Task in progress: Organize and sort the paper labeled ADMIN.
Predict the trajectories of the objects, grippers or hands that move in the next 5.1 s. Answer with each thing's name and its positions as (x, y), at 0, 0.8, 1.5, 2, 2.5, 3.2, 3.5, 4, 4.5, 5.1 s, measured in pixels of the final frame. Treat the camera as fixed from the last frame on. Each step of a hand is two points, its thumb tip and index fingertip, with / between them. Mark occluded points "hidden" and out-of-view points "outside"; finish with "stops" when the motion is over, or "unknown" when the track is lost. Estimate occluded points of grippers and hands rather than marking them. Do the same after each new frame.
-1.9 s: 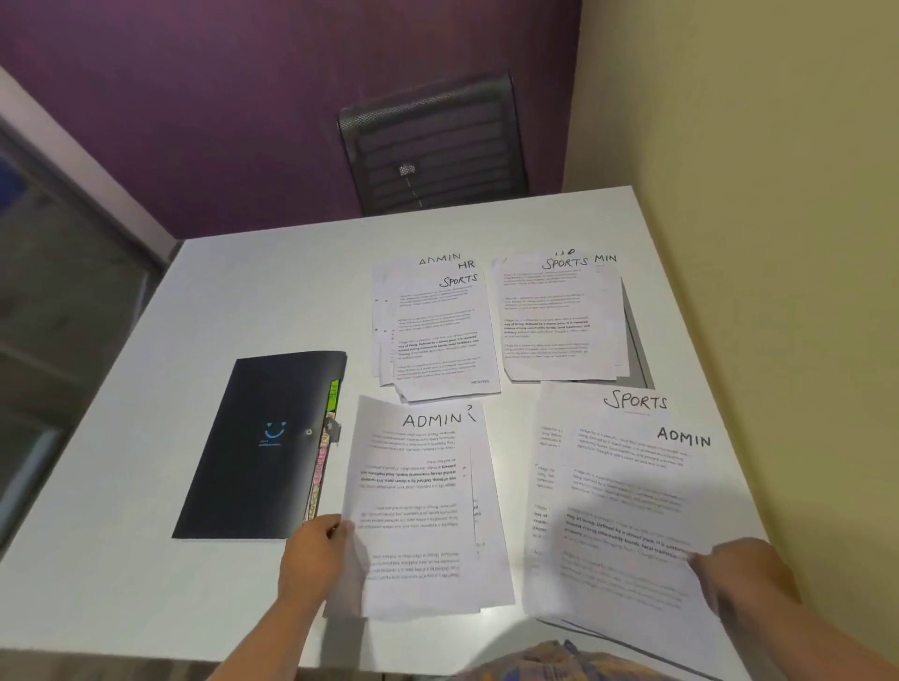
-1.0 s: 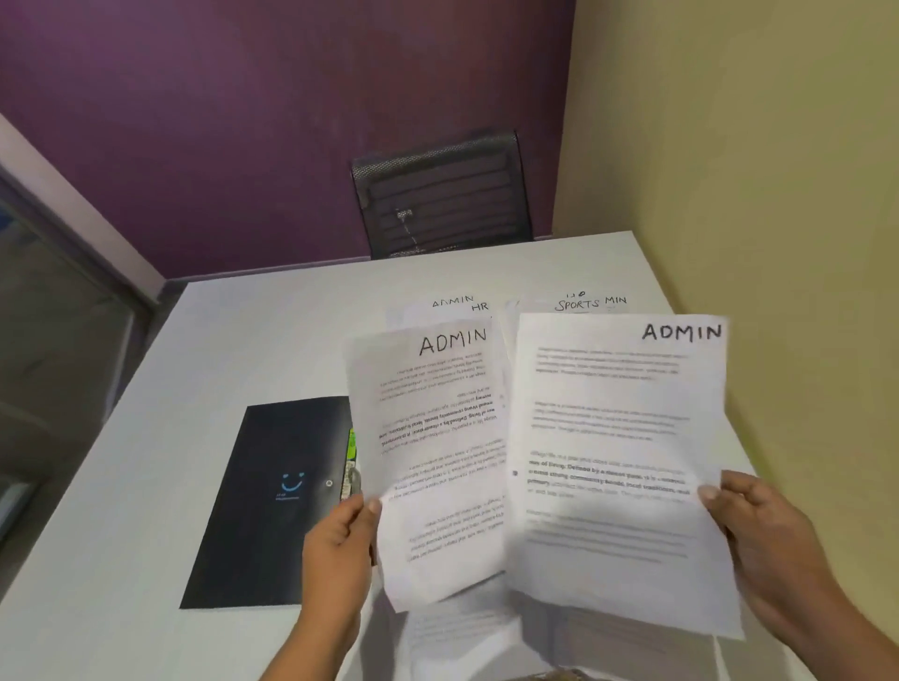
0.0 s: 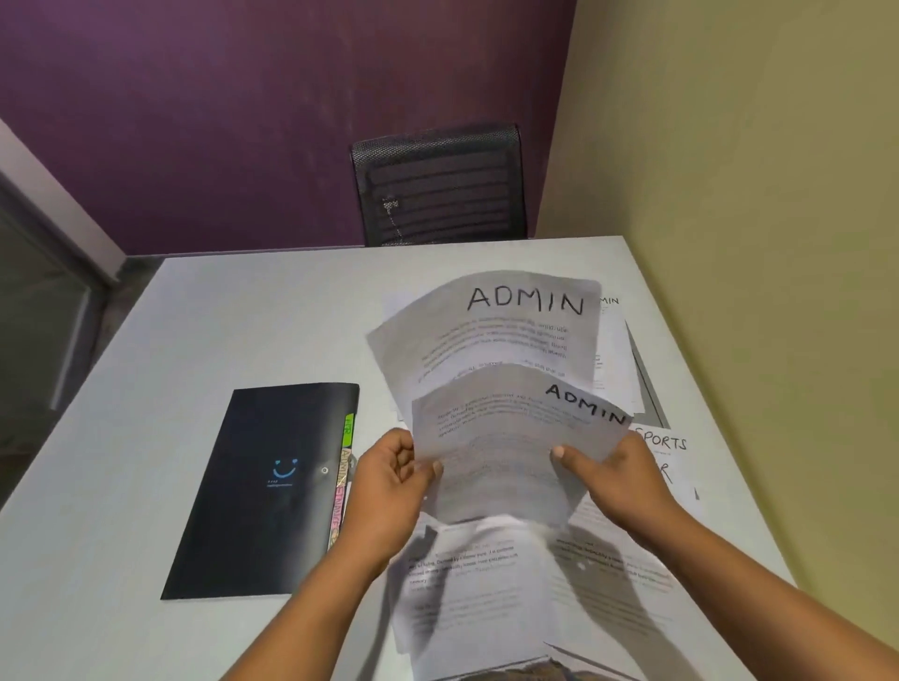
paper labeled ADMIN: (489, 344) hidden hidden hidden hidden hidden (487, 370) hidden hidden hidden
paper labeled ADMIN: (508, 442) (513, 458) (450, 401) (481, 444) (503, 374) (500, 366) (500, 365) (496, 361) stops
paper labeled ADMIN: (618, 337) (618, 337) (618, 337) (618, 337) (618, 337) (620, 326) (620, 324) (617, 310) (614, 295) (617, 303)
paper labeled SPORTS: (582, 356) (582, 356) (582, 356) (582, 356) (582, 356) (578, 344) (577, 345) (591, 331) (587, 348) (583, 342)
left hand: (437, 467)/(437, 449) (446, 466)/(452, 450) (386, 437)/(386, 416) (432, 474)/(443, 470) (457, 397)/(465, 389) (471, 383)/(469, 386) (475, 380)/(474, 386) (469, 376)/(468, 374) (476, 374)/(475, 377) (471, 380)/(469, 385)
right hand: (554, 445)/(554, 428) (556, 463)/(557, 441) (505, 429)/(500, 416) (546, 475)/(533, 480) (601, 369)/(598, 376) (608, 384)/(617, 388) (585, 388)/(610, 387) (614, 356)/(618, 361) (601, 393)/(628, 391) (591, 386)/(613, 389)

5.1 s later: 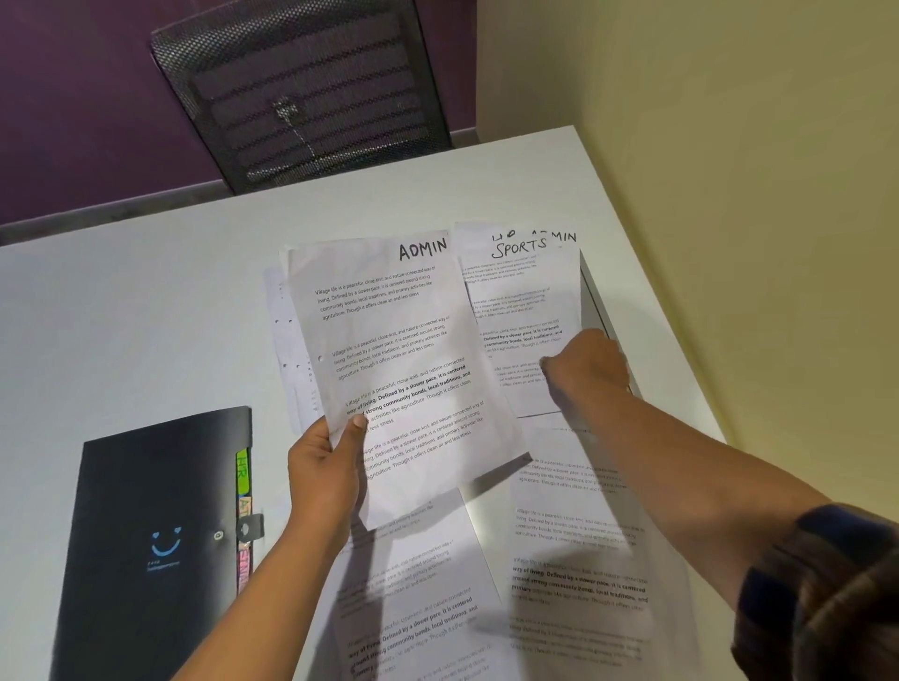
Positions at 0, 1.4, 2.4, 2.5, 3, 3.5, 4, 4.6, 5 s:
paper labeled ADMIN: hidden hidden hidden hidden hidden (280, 356) (296, 288) hidden hidden
paper labeled ADMIN: (399, 372) (399, 422) (398, 420) (402, 424) (399, 438) (331, 333) (308, 325) hidden hidden
paper labeled ADMIN: (565, 250) (558, 282) (554, 285) (556, 280) (651, 143) (415, 537) (386, 563) (387, 589) (410, 542)
paper labeled SPORTS: (520, 323) (459, 317) (392, 318) stops
left hand: (367, 413)/(370, 412) (369, 465)/(374, 456) (371, 451)/(375, 452) (369, 459)/(374, 460) (360, 474)/(364, 460) (356, 531)/(365, 498) (338, 562)/(344, 527) (356, 558)/(333, 539) (378, 554)/(379, 529)
right hand: (541, 361)/(569, 358) (548, 347)/(564, 348) (573, 297)/(571, 319) (593, 299)/(590, 314) (782, 161)/(756, 167) (523, 481)/(518, 466) (502, 514)/(485, 481) (456, 527)/(508, 506) (482, 514)/(487, 490)

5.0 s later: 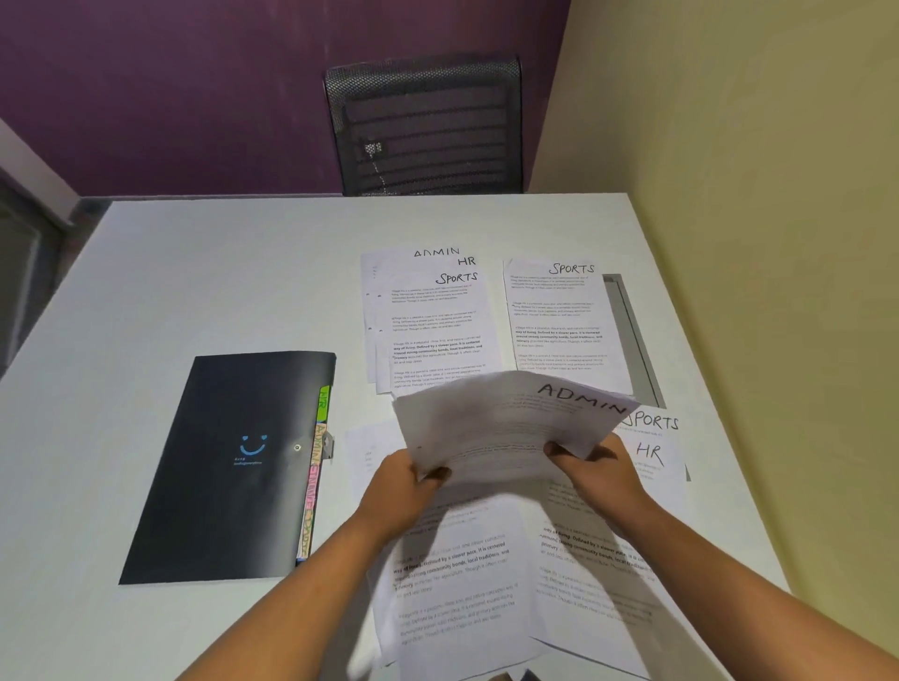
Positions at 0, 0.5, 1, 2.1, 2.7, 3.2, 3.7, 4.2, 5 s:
paper labeled ADMIN: (503, 428) (508, 387) (515, 368) (490, 386) (489, 389) (512, 365) (471, 281) (494, 308) hidden
paper labeled ADMIN: (410, 254) (410, 254) (409, 235) (396, 247) (362, 260) (388, 292) (471, 452) (495, 503) (500, 442)
left hand: (451, 465)/(452, 449) (436, 420)/(447, 422) (381, 353)/(381, 361) (387, 322)/(384, 345) (321, 294)/(324, 301) (320, 349)/(338, 345) (396, 447)/(360, 412) (430, 476)/(429, 457) (448, 451)/(452, 433)
right hand: (544, 441)/(551, 422) (559, 395)/(552, 386) (564, 384)/(557, 380) (537, 393)/(531, 402) (536, 390)/(532, 397) (535, 375)/(530, 376) (535, 420)/(522, 404) (571, 430)/(542, 432) (539, 462)/(535, 437)

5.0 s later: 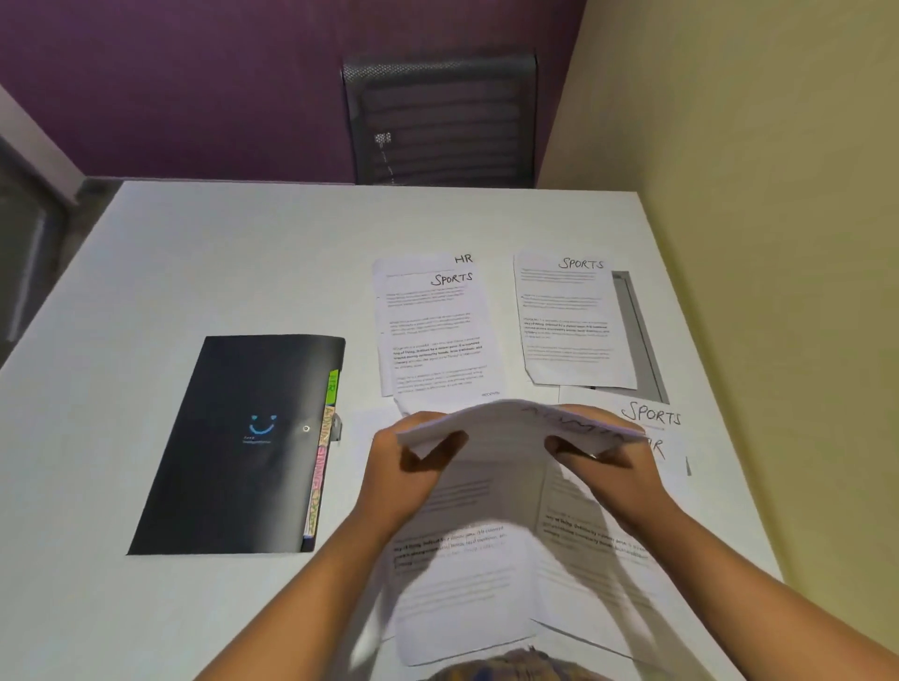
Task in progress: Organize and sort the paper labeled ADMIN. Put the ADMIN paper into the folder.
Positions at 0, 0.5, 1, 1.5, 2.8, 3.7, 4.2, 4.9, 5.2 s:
paper labeled ADMIN: (513, 425) (493, 403) (448, 456) (432, 488) (385, 428) (263, 405) (265, 405) (290, 401) (292, 416)
black smiley folder: (250, 441) (250, 441) (250, 441) (250, 441) (212, 426) (203, 422) (205, 420) (240, 417) (249, 422)
left hand: (460, 434)/(466, 416) (452, 427)/(444, 407) (376, 480)/(383, 492) (309, 506)/(292, 489) (208, 534)/(225, 468) (205, 478)/(206, 418) (229, 474)/(206, 414) (255, 466)/(235, 409) (297, 474)/(265, 414)
right hand: (549, 447)/(546, 422) (526, 433)/(551, 449) (503, 479)/(501, 491) (488, 523)/(482, 521) (438, 456)/(434, 447) (338, 412)/(335, 446) (314, 408)/(322, 418) (288, 416)/(315, 411) (333, 442)/(336, 436)

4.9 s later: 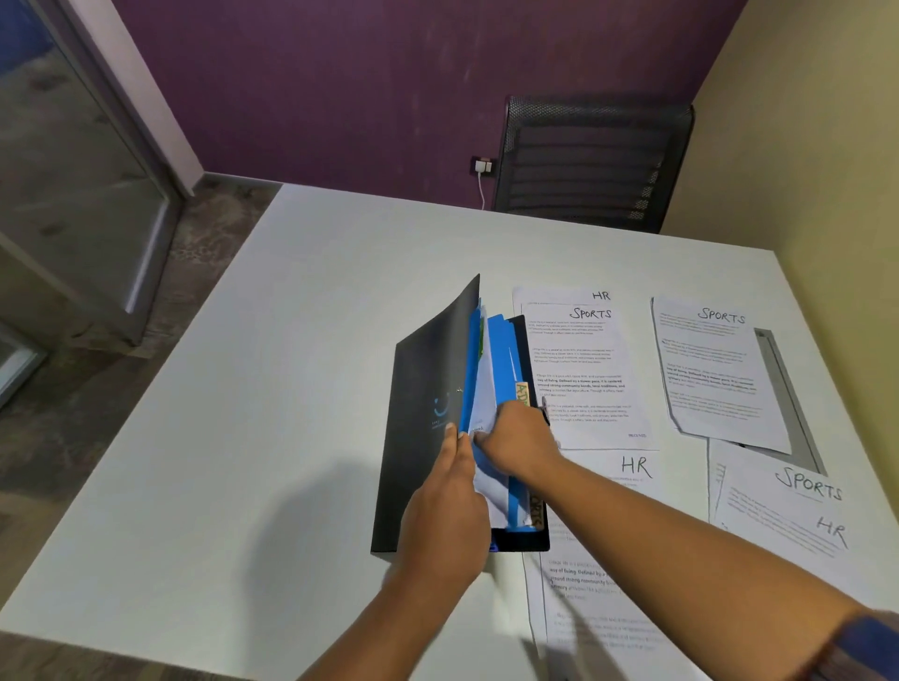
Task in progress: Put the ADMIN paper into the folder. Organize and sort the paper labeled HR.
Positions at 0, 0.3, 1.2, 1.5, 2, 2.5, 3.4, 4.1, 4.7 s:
paper labeled ADMIN: (486, 414) (496, 430) hidden hidden hidden hidden hidden hidden hidden
black smiley folder: (433, 421) (434, 428) (384, 434) stops
paper labeled HR: (597, 576) (597, 576) (597, 576) (597, 576) (620, 568) (636, 576) (673, 526) (731, 373) hidden
paper labeled HR: (780, 541) (780, 541) (780, 541) (780, 541) (798, 615) (831, 619) (830, 584) (744, 543) (726, 508)
left hand: (469, 474)/(450, 415) (500, 488)/(468, 423) (486, 538)/(465, 491) (536, 537)/(514, 527) (604, 581)/(561, 563) (586, 570)/(596, 580) (663, 550)/(668, 539) (664, 507)/(688, 505) (649, 485)/(660, 474)
right hand: (474, 428)/(494, 426) (528, 462)/(528, 455) (695, 613)/(686, 604) (779, 617)/(771, 611) (830, 629)/(879, 628) (883, 637)/(897, 668) outside/(883, 573) (784, 545)/(779, 527) (753, 520)/(768, 496)

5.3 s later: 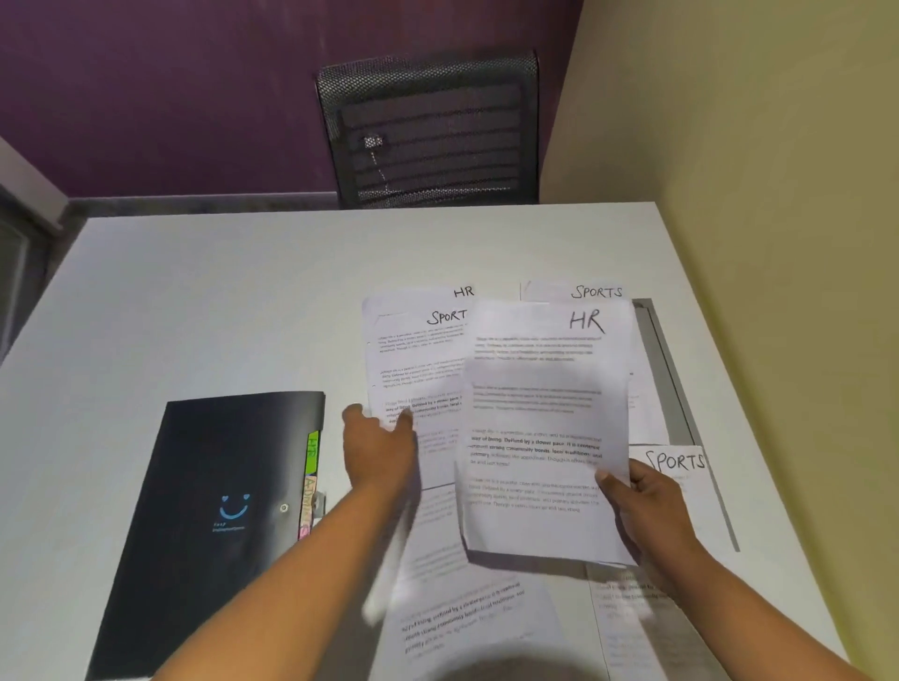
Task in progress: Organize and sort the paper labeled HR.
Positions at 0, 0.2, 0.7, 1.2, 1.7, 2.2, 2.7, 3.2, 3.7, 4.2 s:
paper labeled HR: hidden hidden hidden hidden hidden hidden hidden (487, 350) (540, 365) hidden
paper labeled HR: (545, 428) (546, 422) (540, 438) (522, 452) (525, 451) (519, 455) (576, 445) (495, 380) (547, 403) hidden
paper labeled HR: (419, 299) (417, 299) (410, 300) (401, 269) (401, 273) (365, 298) (464, 427) (518, 549) (529, 542) (525, 587)
paper labeled SPORTS: (426, 386) (426, 380) (431, 380) (410, 365) (406, 372) (413, 370) stops
left hand: (405, 407)/(371, 405) (407, 400)/(363, 401) (398, 372)/(402, 392) (365, 355)/(378, 379) (366, 375)/(370, 361) (324, 318)/(342, 318) (362, 402)/(384, 403) (431, 545)/(434, 515) (465, 605)/(463, 570) (482, 628)/(475, 612)
right hand: (598, 472)/(588, 460) (596, 465)/(586, 453) (587, 477)/(581, 466) (571, 484)/(563, 480) (571, 484)/(566, 481) (565, 483)/(562, 476) (550, 466)/(547, 461) (566, 545)/(543, 542) (596, 594)/(601, 565) (605, 609)/(610, 603)

